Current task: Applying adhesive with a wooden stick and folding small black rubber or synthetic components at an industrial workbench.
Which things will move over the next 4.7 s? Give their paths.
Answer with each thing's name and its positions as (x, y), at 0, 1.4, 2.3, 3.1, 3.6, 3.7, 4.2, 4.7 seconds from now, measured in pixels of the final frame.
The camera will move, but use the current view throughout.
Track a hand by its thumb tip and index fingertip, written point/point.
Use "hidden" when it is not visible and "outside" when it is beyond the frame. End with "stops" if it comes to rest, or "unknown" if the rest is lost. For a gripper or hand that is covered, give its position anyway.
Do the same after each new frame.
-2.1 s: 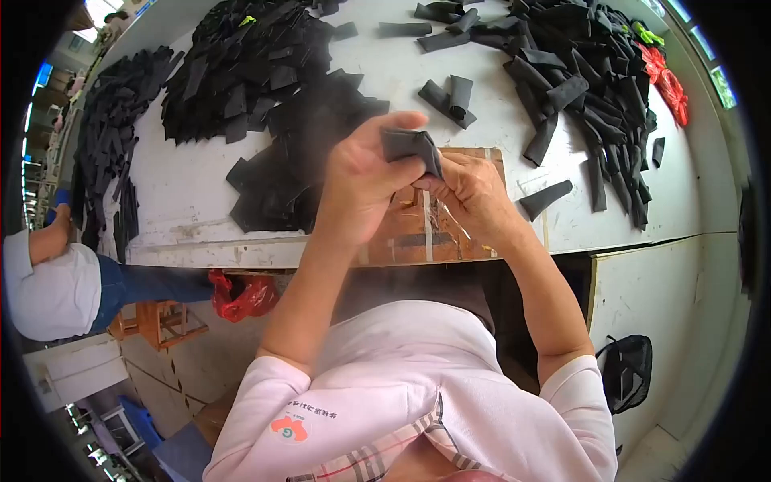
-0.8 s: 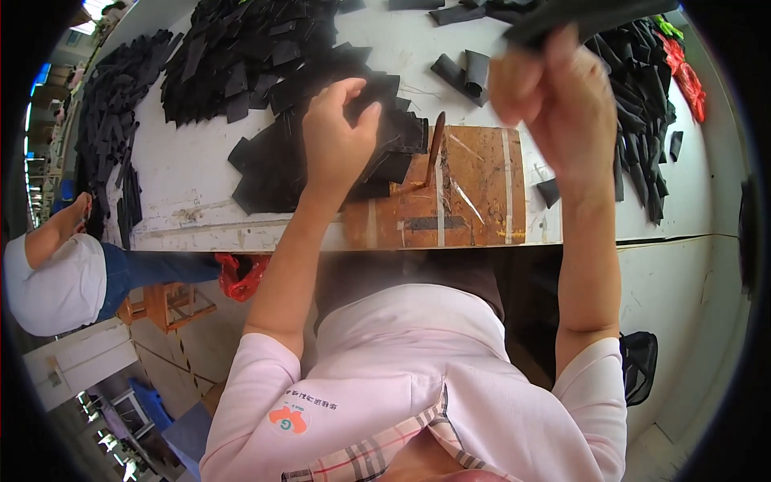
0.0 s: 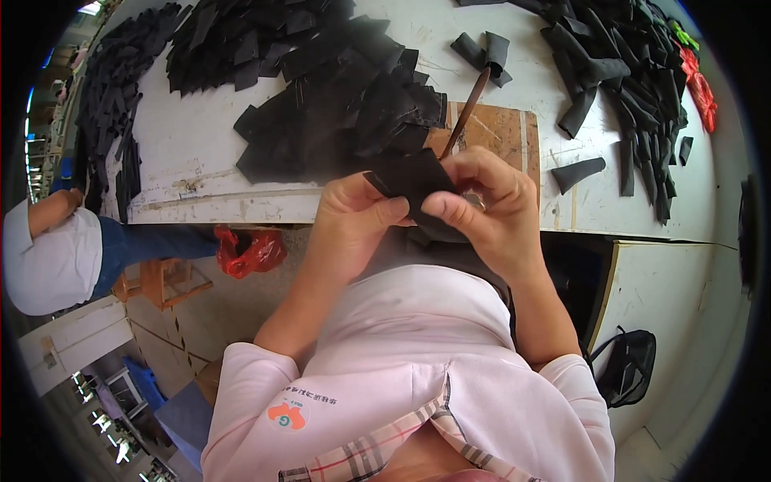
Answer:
black fabric sleeve piece: (414, 183) (434, 161) (432, 199) (455, 104) (465, 111) (471, 112) (460, 101) (475, 116)
left hand: (405, 202)/(409, 180) (415, 163)/(407, 148) (436, 217)/(434, 169) (426, 101)/(457, 85) (459, 110)/(446, 69) (462, 111)/(460, 71) (466, 111)/(467, 94) (495, 139)/(488, 123)
right hand: (429, 193)/(455, 154) (437, 166)/(443, 157) (459, 180)/(454, 191) (479, 87)/(471, 118) (465, 95)/(458, 122) (475, 88)/(468, 117) (459, 134)/(475, 136) (453, 156)/(457, 155)

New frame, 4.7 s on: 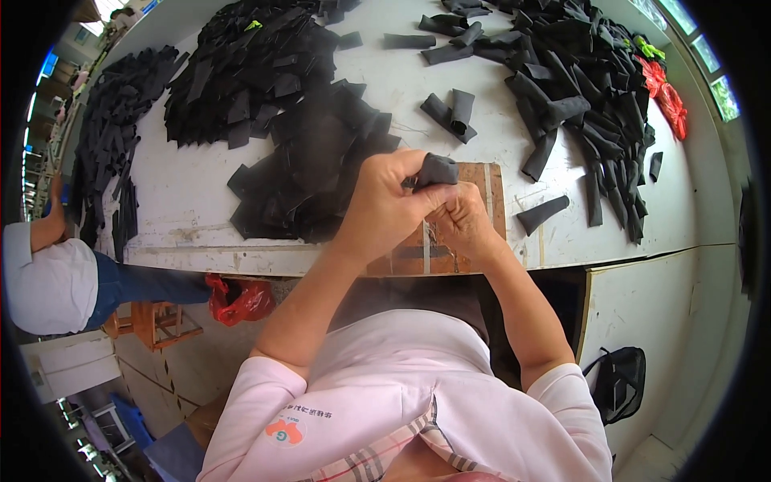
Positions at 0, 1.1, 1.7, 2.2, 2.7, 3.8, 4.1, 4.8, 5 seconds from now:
black fabric sleeve piece: (435, 171) (406, 170) hidden hidden hidden hidden hidden hidden hidden
black fabric sleeve piece: hidden hidden hidden hidden (354, 206) (382, 246) (386, 233) (392, 240) (403, 277)
left hand: (451, 191)/(445, 178) (370, 152)/(389, 144) (362, 104)/(348, 95) (361, 111)/(355, 113) (333, 190)/(337, 190) (362, 237)/(364, 236) (381, 247)/(378, 244) (382, 242)/(380, 220) (404, 288)/(415, 243)
right hand: (419, 208)/(423, 206) (431, 204)/(432, 198) (538, 107)/(491, 116) (467, 188)/(439, 216) (378, 220)/(375, 197) (401, 260)/(403, 231) (397, 252)/(400, 239) (403, 231)/(404, 242) (423, 245)/(425, 256)

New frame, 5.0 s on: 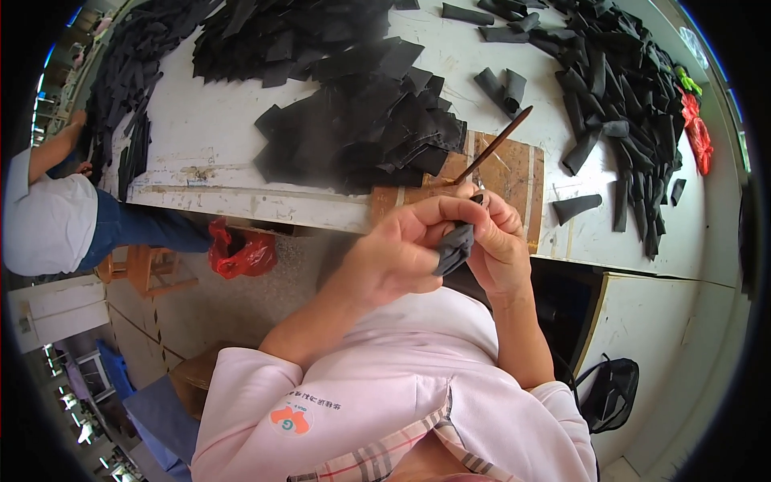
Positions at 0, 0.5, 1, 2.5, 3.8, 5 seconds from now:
black fabric sleeve piece: (455, 245) (509, 153) (485, 135) (500, 132) (484, 119) hidden
black fabric sleeve piece: (400, 58) (400, 58) (400, 58) (400, 58) (400, 58) (424, 47)
left hand: (457, 256)/(473, 210) (496, 137)/(497, 127) (455, 128)/(480, 119) (516, 158)/(518, 143) (479, 88)/(493, 82) (412, 55)/(413, 52)
right hand: (481, 213)/(478, 227) (528, 123)/(528, 153) (503, 127)/(488, 150) (481, 162)/(484, 164) (487, 155)/(503, 162) (522, 190)/(509, 202)

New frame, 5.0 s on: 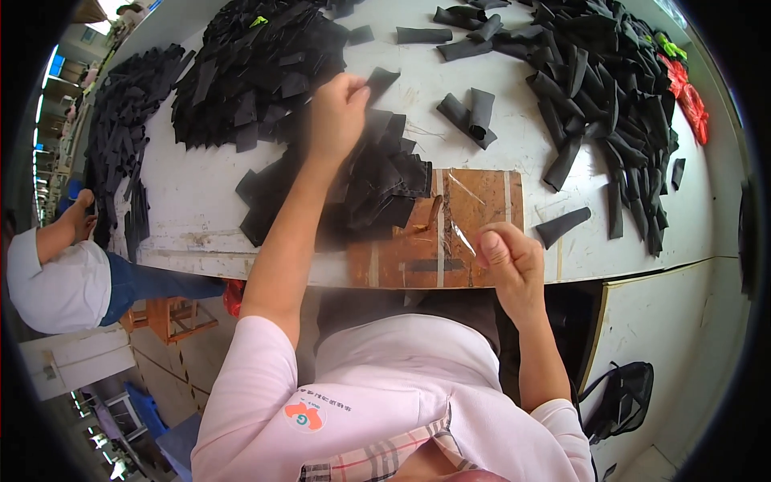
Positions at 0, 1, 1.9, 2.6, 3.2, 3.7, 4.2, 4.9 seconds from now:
black fabric sleeve piece: (378, 83) (436, 253) (413, 239) (425, 271) (421, 160) (437, 204) (433, 175) (457, 193)
left hand: (366, 96)/(367, 91) (416, 265)/(417, 255) (405, 265)/(403, 241) (423, 278)/(417, 246) (387, 140)/(413, 125) (401, 168)/(437, 146) (403, 177)/(401, 175) (440, 197)/(444, 171)
right hand: (486, 233)/(478, 243) (450, 269)/(456, 269) (422, 267)/(426, 269) (443, 262)/(443, 265) (451, 134)/(453, 179) (457, 158)/(462, 201) (446, 168)/(441, 202) (450, 179)/(453, 198)

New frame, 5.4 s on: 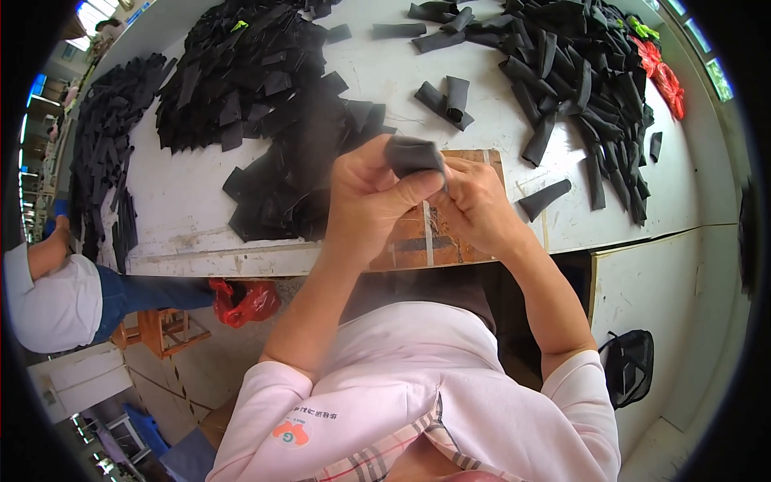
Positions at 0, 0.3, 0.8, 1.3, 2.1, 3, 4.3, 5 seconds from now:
black fabric sleeve piece: (414, 158) (437, 167) (401, 168) hidden hidden hidden hidden hidden
black fabric sleeve piece: hidden hidden hidden hidden (378, 231) (396, 222) (387, 227) (385, 236)
left hand: (440, 179)/(436, 165) (448, 180)/(445, 167) (353, 156)/(370, 149) (389, 172)/(375, 150) (337, 239)/(338, 228) (394, 245)/(394, 235) (366, 231)/(355, 216) (369, 238)/(366, 218)
right hand: (423, 189)/(433, 192) (419, 197)/(428, 203) (413, 197)/(416, 196) (545, 38)/(495, 61) (375, 232)/(373, 242) (405, 238)/(416, 232) (395, 235)/(398, 229) (394, 234)/(400, 226)

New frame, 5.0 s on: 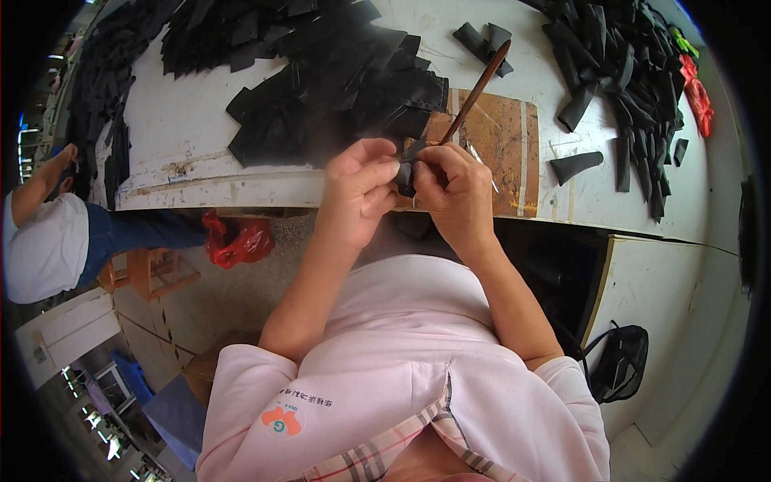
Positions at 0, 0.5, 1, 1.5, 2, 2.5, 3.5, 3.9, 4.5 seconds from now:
black fabric sleeve piece: (407, 170) (421, 172) (422, 162) (430, 163) (423, 158) (414, 152) (461, 153) (464, 50) (475, 98)
left hand: (391, 168)/(388, 146) (395, 167)/(391, 153) (403, 165)/(394, 133) (418, 153)/(414, 128) (413, 156)/(411, 152) (405, 179)/(407, 144) (450, 141)/(465, 116) (431, 27)/(460, 14) (451, 119)/(437, 80)
right hand: (417, 169)/(425, 162) (433, 156)/(429, 177) (428, 179)/(453, 182) (446, 155)/(458, 164) (423, 184)/(434, 169) (430, 167)/(427, 158) (482, 125)/(481, 135) (494, 38)/(487, 80) (475, 89)/(471, 116)

